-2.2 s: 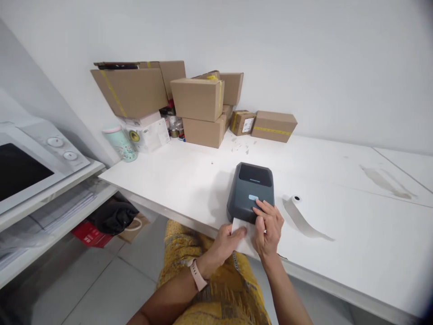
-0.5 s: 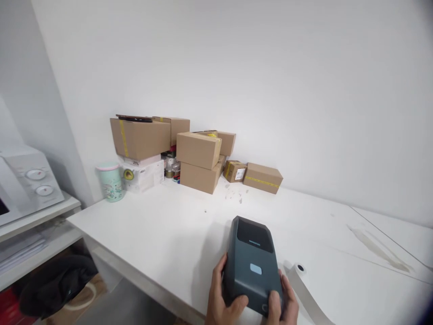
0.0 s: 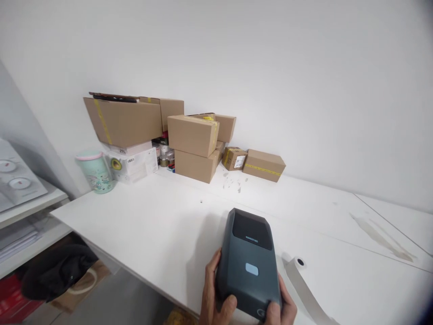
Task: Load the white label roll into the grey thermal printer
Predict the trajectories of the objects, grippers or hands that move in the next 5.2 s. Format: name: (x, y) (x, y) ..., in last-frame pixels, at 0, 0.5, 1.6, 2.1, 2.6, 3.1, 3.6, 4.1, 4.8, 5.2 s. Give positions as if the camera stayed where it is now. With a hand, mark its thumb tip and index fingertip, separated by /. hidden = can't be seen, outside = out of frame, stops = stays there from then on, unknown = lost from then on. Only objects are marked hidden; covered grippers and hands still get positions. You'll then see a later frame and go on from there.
grey thermal printer: (250, 263) (257, 258) (253, 236) (249, 228) (250, 240) (251, 238) (251, 237) (251, 234) (250, 234) (249, 231)
wide white label roll: hidden (247, 305) (246, 240) (249, 243) (295, 232) (281, 238) stops
small white paper roll: (297, 266) (297, 266) (297, 266) (297, 266) (297, 266) (297, 266) (297, 265) (248, 242) (243, 244) (241, 245)
right hand: (271, 298)/(276, 278) (293, 291)/(290, 254) (245, 244)/(241, 229) (253, 256)/(236, 225) (287, 236)/(289, 216) (275, 245)/(276, 226) (298, 272)/(287, 259) (252, 245)/(245, 232) unknown

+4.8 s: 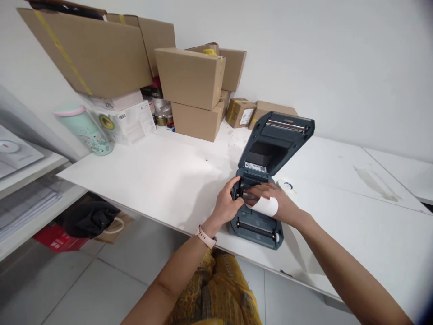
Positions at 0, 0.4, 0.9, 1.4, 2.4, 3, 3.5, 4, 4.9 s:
grey thermal printer: (259, 185) (258, 182) (259, 182) (258, 181) (263, 186) (263, 201) stops
small white paper roll: (254, 193) (251, 194) (253, 196) (253, 196) (258, 246) (258, 246) (258, 246) (261, 249) (264, 244)
left hand: (240, 200)/(241, 176) (241, 199)/(242, 177) (245, 200)/(244, 177) (248, 199)/(244, 178) (254, 235)/(229, 198) (255, 242)/(222, 200) (253, 216)/(230, 190) (256, 244)/(255, 271) (247, 240)/(245, 266)

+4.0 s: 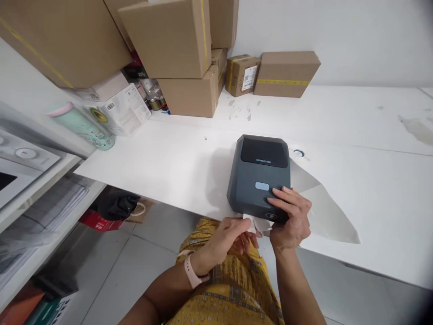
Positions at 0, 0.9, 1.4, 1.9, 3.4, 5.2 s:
grey thermal printer: (260, 178) (258, 175) (261, 177) (261, 165) (259, 160) (260, 159)
wide white label roll: (299, 157) (299, 157) (299, 157) (299, 157) (299, 157) (316, 148)
small white paper roll: (256, 225) (256, 220) (256, 220) (256, 220) (325, 145) hidden
left hand: (252, 219)/(253, 244) (242, 216)/(243, 240) (239, 211)/(227, 181) (244, 182)/(230, 160) (234, 171)/(236, 145) (236, 171)/(237, 146)
right hand: (296, 220)/(267, 201) (274, 196)/(262, 189) (285, 215)/(295, 188) unknown

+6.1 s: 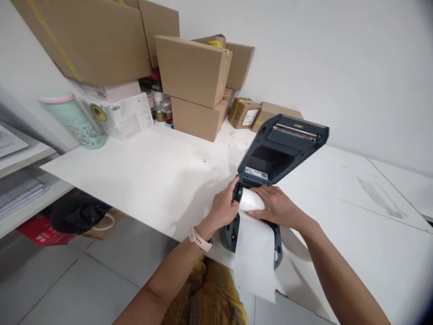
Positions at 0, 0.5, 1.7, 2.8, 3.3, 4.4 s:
grey thermal printer: (258, 183) (257, 184) (263, 195) (259, 214) stops
wide white label roll: (252, 200) (254, 200) (256, 204) (256, 204) (252, 284) (251, 281)
left hand: (231, 202)/(238, 177) (232, 202)/(240, 180) (249, 242)/(219, 202) (241, 230)/(226, 199) (253, 279)/(231, 294) (248, 259)/(225, 209)
right hand: (249, 209)/(248, 190) (244, 249)/(242, 223) (343, 153)/(313, 141) (290, 259)/(266, 230) (298, 261)/(270, 241) (265, 238)/(259, 231)

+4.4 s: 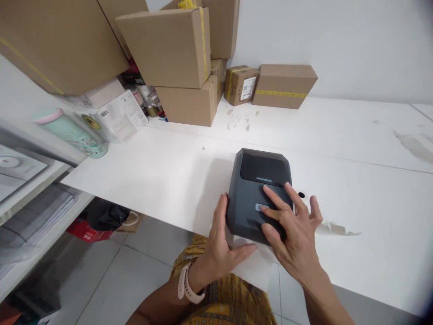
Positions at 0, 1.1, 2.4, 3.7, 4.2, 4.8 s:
grey thermal printer: (260, 194) (260, 168) (258, 175) (259, 173) (258, 168) (258, 169)
wide white label roll: (254, 264) (254, 264) hidden (298, 170) stops
small white paper roll: (301, 196) (301, 196) hidden (301, 198) (254, 184) (251, 187)
left hand: (251, 242)/(223, 196) (240, 186)/(233, 163) (239, 187)/(226, 160) (239, 188)/(233, 161) (239, 188)/(235, 162) (241, 189)/(235, 164)
right hand: (266, 220)/(260, 213) outside/(290, 80) unknown

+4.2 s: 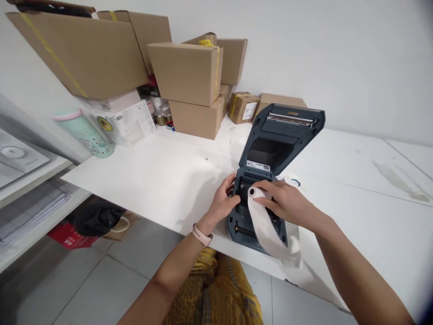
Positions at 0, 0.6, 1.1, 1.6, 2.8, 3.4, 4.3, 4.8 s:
grey thermal printer: (259, 181) (259, 182) (259, 181) (259, 181) (262, 187) (267, 205) (260, 207) (260, 206)
small white paper roll: (255, 195) (251, 198) (251, 200) (251, 202) (254, 203) (254, 203) (254, 203) (255, 258)
left hand: (241, 198)/(238, 173) (242, 198)/(238, 175) (243, 199)/(239, 176) (243, 198)/(238, 176) (252, 239)/(229, 197) (259, 255)/(219, 197) (227, 239)/(228, 238) (267, 254)/(264, 284)
right hand: (258, 198)/(254, 190) (246, 200)/(248, 199) (251, 219)/(245, 209) (249, 230)/(244, 214) (367, 120)/(347, 110) (302, 236)/(294, 212) (289, 253)/(272, 232) (286, 252)/(272, 233)

